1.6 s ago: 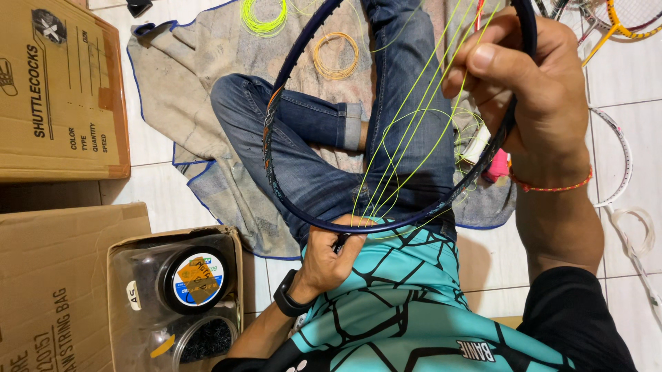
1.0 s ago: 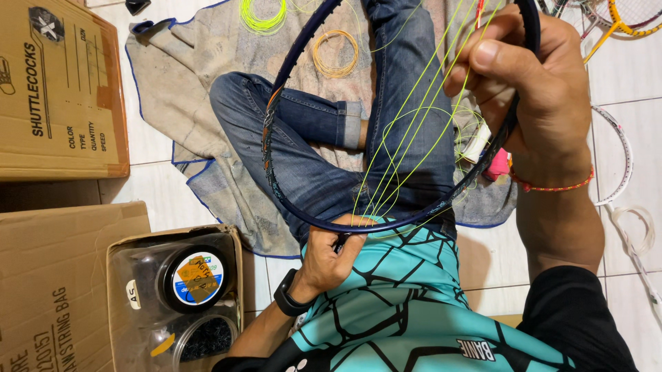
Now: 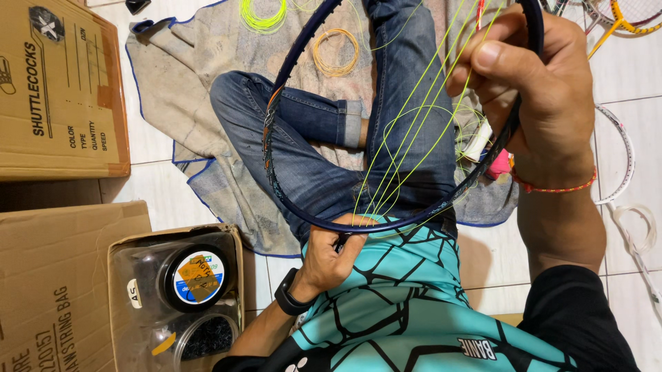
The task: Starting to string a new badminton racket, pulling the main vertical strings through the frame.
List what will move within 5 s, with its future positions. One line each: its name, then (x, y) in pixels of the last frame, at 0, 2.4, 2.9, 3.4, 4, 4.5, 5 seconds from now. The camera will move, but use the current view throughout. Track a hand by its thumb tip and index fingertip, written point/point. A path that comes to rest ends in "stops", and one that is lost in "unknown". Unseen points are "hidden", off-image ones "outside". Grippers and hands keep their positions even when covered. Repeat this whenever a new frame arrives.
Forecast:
dark blue badminton racket: (401, 109) (379, 86) (378, 86) (382, 87) (364, 64) (359, 66) (364, 75)
neon yellow racket string: (422, 114) hidden hidden (397, 90) (388, 84) (373, 100) (378, 107)
left hand: (363, 232)/(375, 227) (362, 217)/(369, 215) (362, 218)/(368, 219) (363, 220)/(368, 221) (376, 173)/(389, 177) (364, 166)/(370, 152) (371, 174)/(377, 154)

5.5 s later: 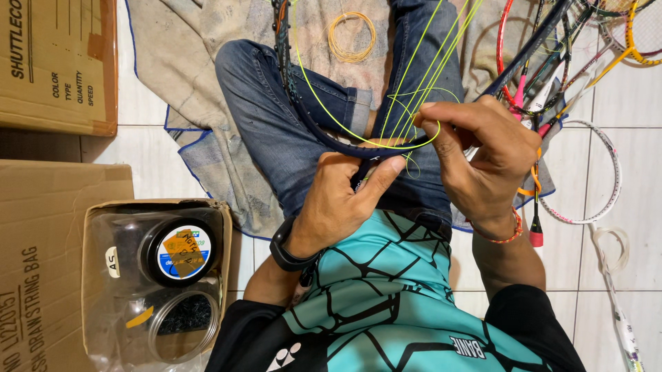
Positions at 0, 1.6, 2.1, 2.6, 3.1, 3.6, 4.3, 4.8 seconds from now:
dark blue badminton racket: (409, 57) (369, 31) (291, 34) (190, 69) (209, 61) (221, 44) (333, 10) (355, 29)
neon yellow racket string: (419, 93) (397, 108) (337, 117) (374, 147) (391, 128) (404, 125) (363, 71) (368, 67)
left hand: (398, 161)/(405, 141) (369, 138)/(391, 146) (310, 115)/(336, 115) (229, 118)/(255, 121) (239, 103)/(270, 109) (254, 100)/(278, 101) (333, 99)/(332, 133) (366, 125)/(375, 112)
right hand: (425, 112)/(426, 113) (568, 175)/(557, 200) (541, 64)/(529, 72) (509, 88)/(515, 101) (505, 84)/(508, 88) (487, 83)/(496, 93) (394, 124)/(392, 128) (391, 131)/(388, 124)

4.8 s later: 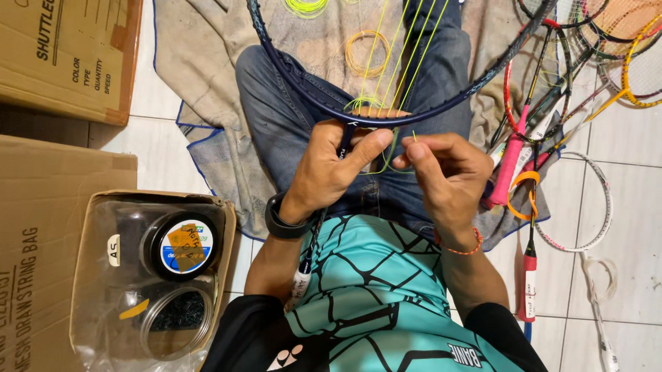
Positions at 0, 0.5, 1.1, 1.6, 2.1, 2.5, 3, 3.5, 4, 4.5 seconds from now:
dark blue badminton racket: (393, 46) (403, 46) (437, 80) (439, 86) (442, 71) (442, 75) (442, 76) (440, 78) stops
neon yellow racket string: (395, 83) (403, 82) (465, 108) (467, 114) (474, 101) (471, 106) (471, 105) (468, 107) stops
left hand: (393, 135)/(402, 124) (396, 137)/(407, 109) (389, 209)/(401, 193) (391, 217)/(401, 202) (389, 217)/(400, 204) (391, 218)/(400, 208) (392, 220)/(394, 218) stops
right hand: (412, 143)/(409, 137) (412, 139)/(409, 131) (563, 48)/(548, 49) (566, 40)/(559, 42) (569, 37)/(571, 40) (586, 25)/(587, 30) (565, 39)/(575, 41) (586, 20)/(582, 29) (566, 35)/(573, 32) (562, 36)/(575, 28)

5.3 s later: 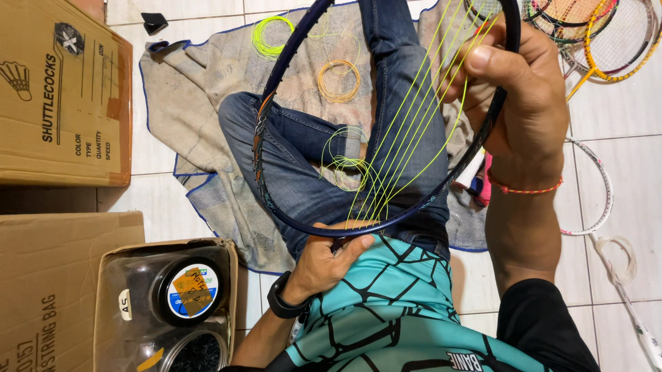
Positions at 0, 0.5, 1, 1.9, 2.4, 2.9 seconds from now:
dark blue badminton racket: (385, 109) (399, 107) (369, 100) (378, 103) (376, 90) (353, 97)
neon yellow racket string: (412, 129) (417, 139) (403, 121) (404, 124) (391, 112) (378, 125)
left hand: (371, 239)/(375, 238) (375, 242)/(386, 230) (367, 238)/(371, 237) (368, 242)/(373, 231) (372, 212)/(392, 191) (362, 175)/(375, 196)
right hand: (474, 57)/(485, 50) (566, 10)/(561, 15) outside (531, 5)/outside (458, 60)/(497, 31) (401, 207)/(404, 204)

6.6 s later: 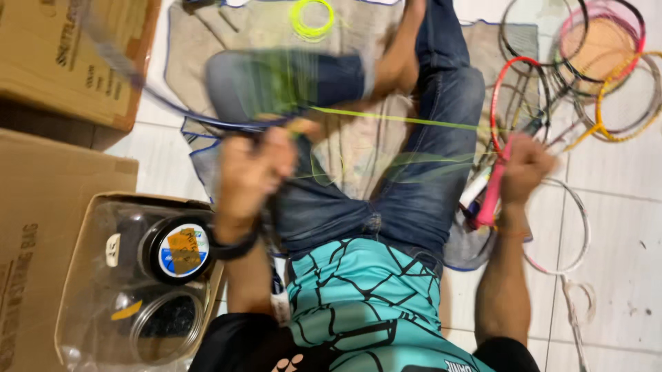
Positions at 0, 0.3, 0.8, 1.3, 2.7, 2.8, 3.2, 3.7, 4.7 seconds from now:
dark blue badminton racket: (212, 62) (354, 46) (248, 65) (371, 60) (394, 87) (394, 89) (403, 96) (421, 122) (429, 134)
neon yellow racket string: (383, 117) (420, 131) (399, 118) (398, 104) (399, 114) (400, 115) (421, 116) (461, 152) (463, 156)
left hand: (299, 130)/(315, 148) (362, 122)/(359, 168) (279, 111)/(304, 110) (379, 147)/(392, 141) (387, 176)/(394, 176) (391, 177)/(398, 177) (395, 182)/(402, 183) (381, 228)/(390, 235) (387, 233)/(393, 238)
right hand: (520, 146)/(516, 153) (487, 131)/(494, 115) (467, 157)/(466, 173) (461, 179)/(457, 142) (414, 168)/(416, 170) (415, 165)/(415, 167) (419, 167)/(414, 160) (532, 120)/(520, 118) (551, 116)/(549, 118)

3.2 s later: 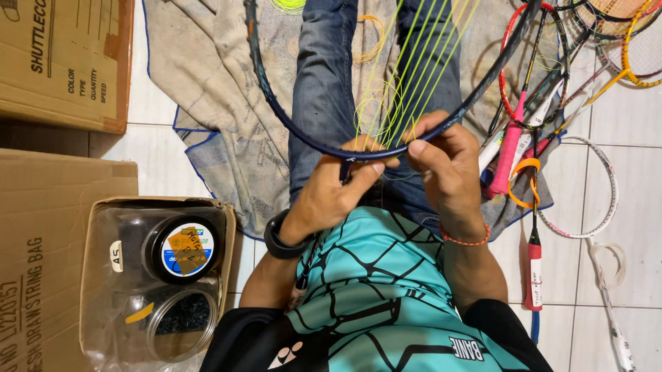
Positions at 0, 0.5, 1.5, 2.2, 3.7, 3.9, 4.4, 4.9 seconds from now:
dark blue badminton racket: (385, 62) (407, 90) (418, 104) (415, 112) (419, 115) (415, 114) (405, 111) (404, 112)
neon yellow racket string: (409, 83) (455, 120) (457, 125) stops
left hand: (384, 163)/(394, 162) (377, 213)/(387, 219) (384, 217)/(391, 222) (386, 218)/(393, 223) (381, 220)/(389, 223) stops
right hand: (411, 142)/(406, 134) (537, 73)/(522, 71) (560, 65)/(558, 67) (547, 62)/(548, 70) (555, 62)/(553, 77) (558, 53)/(547, 79) (552, 68)/(531, 74) (551, 67)/(527, 72)

